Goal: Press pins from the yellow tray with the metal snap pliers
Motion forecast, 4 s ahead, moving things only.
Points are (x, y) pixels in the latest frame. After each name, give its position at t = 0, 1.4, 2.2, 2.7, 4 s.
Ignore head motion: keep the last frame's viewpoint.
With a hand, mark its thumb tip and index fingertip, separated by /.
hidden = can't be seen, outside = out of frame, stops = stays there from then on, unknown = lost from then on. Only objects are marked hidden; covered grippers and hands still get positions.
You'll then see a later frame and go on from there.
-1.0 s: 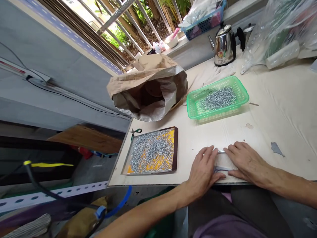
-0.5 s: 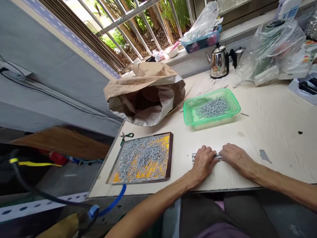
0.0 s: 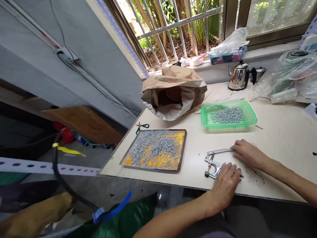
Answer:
metal snap pliers: (218, 165) (218, 164) (218, 165) (216, 168) (225, 168)
left hand: (238, 177)/(241, 171) (169, 150)/(172, 151) (210, 170)/(206, 173) (213, 178)/(206, 181) (229, 178)/(228, 159)
right hand: (234, 151)/(232, 150) (225, 165)/(223, 167) (233, 170)/(230, 177) (227, 173)/(227, 177) (233, 174)/(228, 159)

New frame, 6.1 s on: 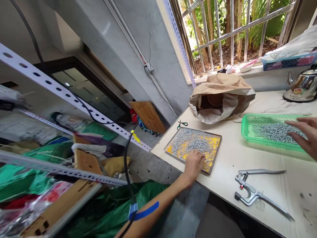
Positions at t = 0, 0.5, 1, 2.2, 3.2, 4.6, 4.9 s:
metal snap pliers: (254, 187) (254, 186) (252, 186) (253, 192) (266, 191) (253, 187) (253, 187)
small silver pin: hidden hidden (240, 188) (240, 200) hidden hidden hidden
left hand: (206, 158)/(206, 160) (202, 154)/(202, 157) (243, 186)/(238, 189) (245, 199)/(235, 201) (272, 197)/(265, 195) (203, 156)/(202, 159) (203, 156)/(203, 160)
right hand: (290, 132)/(280, 126) (263, 190)/(262, 195) (267, 196)/(268, 204) (269, 209)/(257, 174) (287, 195)/(284, 206) (252, 149)/(246, 151) (270, 152)/(266, 148)

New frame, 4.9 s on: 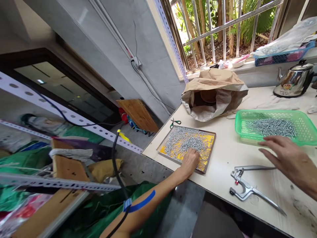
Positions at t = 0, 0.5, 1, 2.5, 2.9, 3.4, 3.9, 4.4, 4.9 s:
metal snap pliers: (249, 183) (249, 183) (249, 183) (248, 182) (251, 185) (248, 188) (249, 189) (257, 190) (264, 189)
small silver pin: hidden hidden (196, 150) (234, 185) (237, 190) (238, 196) (238, 197) hidden hidden
left hand: (197, 155)/(197, 159) (197, 153)/(197, 157) (200, 151)/(198, 154) (236, 184)/(233, 186) (241, 190)/(232, 194) (245, 199)/(233, 200) (247, 199)/(232, 200) (256, 201)/(257, 184) (264, 194)/(261, 191)
right hand: (264, 148)/(259, 144) (244, 159)/(240, 162) (197, 148)/(197, 151) (267, 197)/(268, 204) (269, 197)/(269, 206) (267, 203)/(257, 167) (268, 204)/(255, 172) (270, 204)/(258, 172) (274, 195)/(276, 200)

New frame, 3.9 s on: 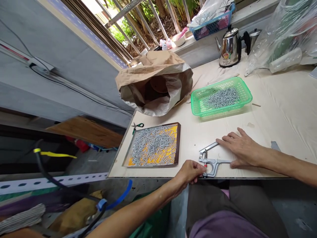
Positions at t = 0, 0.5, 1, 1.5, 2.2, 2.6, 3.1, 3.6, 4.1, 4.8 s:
metal snap pliers: (212, 159) (217, 158) (223, 154) (213, 155) (208, 151) (201, 159) (208, 153) (212, 153) (212, 158) (213, 160)
small silver pin: hidden hidden hidden hidden hidden hidden (182, 151) (203, 163) (204, 169) hidden
left hand: (211, 168)/(202, 174) (219, 166)/(217, 153) (225, 157)/(223, 155) (238, 169)/(236, 156) (170, 163)/(175, 161) (172, 151)/(172, 154) (180, 152)/(182, 152) (205, 160)/(203, 165) (210, 167)/(201, 173) (211, 165)/(208, 158)
right hand: (229, 163)/(216, 143) (230, 162)/(216, 142) (231, 154)/(233, 157) (230, 137)/(228, 136) (195, 151)/(197, 160) (200, 107)/(200, 105) (219, 156)/(220, 159) (226, 156)/(226, 163) (225, 164)/(215, 141) (225, 161)/(214, 146)

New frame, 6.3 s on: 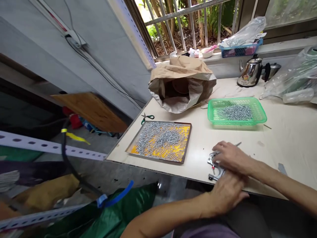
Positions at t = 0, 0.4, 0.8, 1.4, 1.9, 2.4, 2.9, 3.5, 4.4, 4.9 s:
metal snap pliers: (219, 164) (219, 162) (220, 165) (220, 165) (220, 165) (220, 162) (220, 165) (219, 166) (219, 168) (232, 165)
small silver pin: hidden hidden hidden (175, 142) (165, 143) (203, 165) (212, 173) (212, 176) (211, 177) hidden
left hand: (252, 199)/(251, 185) (177, 151)/(179, 152) (182, 149)/(181, 153) (178, 145)/(176, 145) (167, 142)/(165, 144) (206, 164)/(202, 164) (213, 171)/(210, 173) (216, 177)/(211, 179) (211, 173)/(209, 178) (235, 173)/(236, 160)
right hand: (219, 159)/(217, 161) (205, 163)/(205, 168) (227, 113)/(226, 109) (169, 140)/(173, 145) (166, 141)/(165, 143) (226, 164)/(226, 169) (238, 171)/(238, 178) (241, 175)/(235, 179) (235, 174)/(233, 160) (240, 171)/(237, 161)

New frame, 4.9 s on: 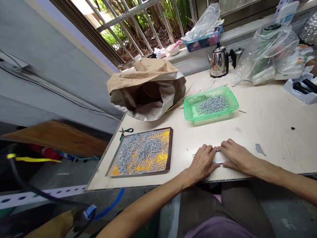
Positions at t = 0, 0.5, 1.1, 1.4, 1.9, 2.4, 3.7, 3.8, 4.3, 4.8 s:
metal snap pliers: (216, 157) (212, 151) (204, 156) (201, 155) (201, 158) (205, 155) (205, 162) (205, 163) (206, 163) (217, 160)
small silver pin: hidden hidden hidden hidden hidden (196, 165) (197, 174) (197, 174) (197, 174) hidden
left hand: (220, 164)/(219, 151) (218, 159)/(219, 151) (225, 180)/(230, 175) (161, 160)/(165, 159) (164, 151)/(165, 154) (196, 164)/(196, 165) (203, 172)/(195, 178) (203, 171)/(195, 178) (198, 167)/(194, 173) (219, 167)/(218, 153)
right hand: (224, 161)/(219, 152) (223, 155)/(217, 143) (197, 156)/(199, 161) (188, 159)/(192, 163) (205, 141)/(209, 144) (218, 158)/(218, 165) (220, 167)/(211, 143) (220, 166)/(211, 144) (221, 164)/(211, 148) (226, 165)/(221, 153)

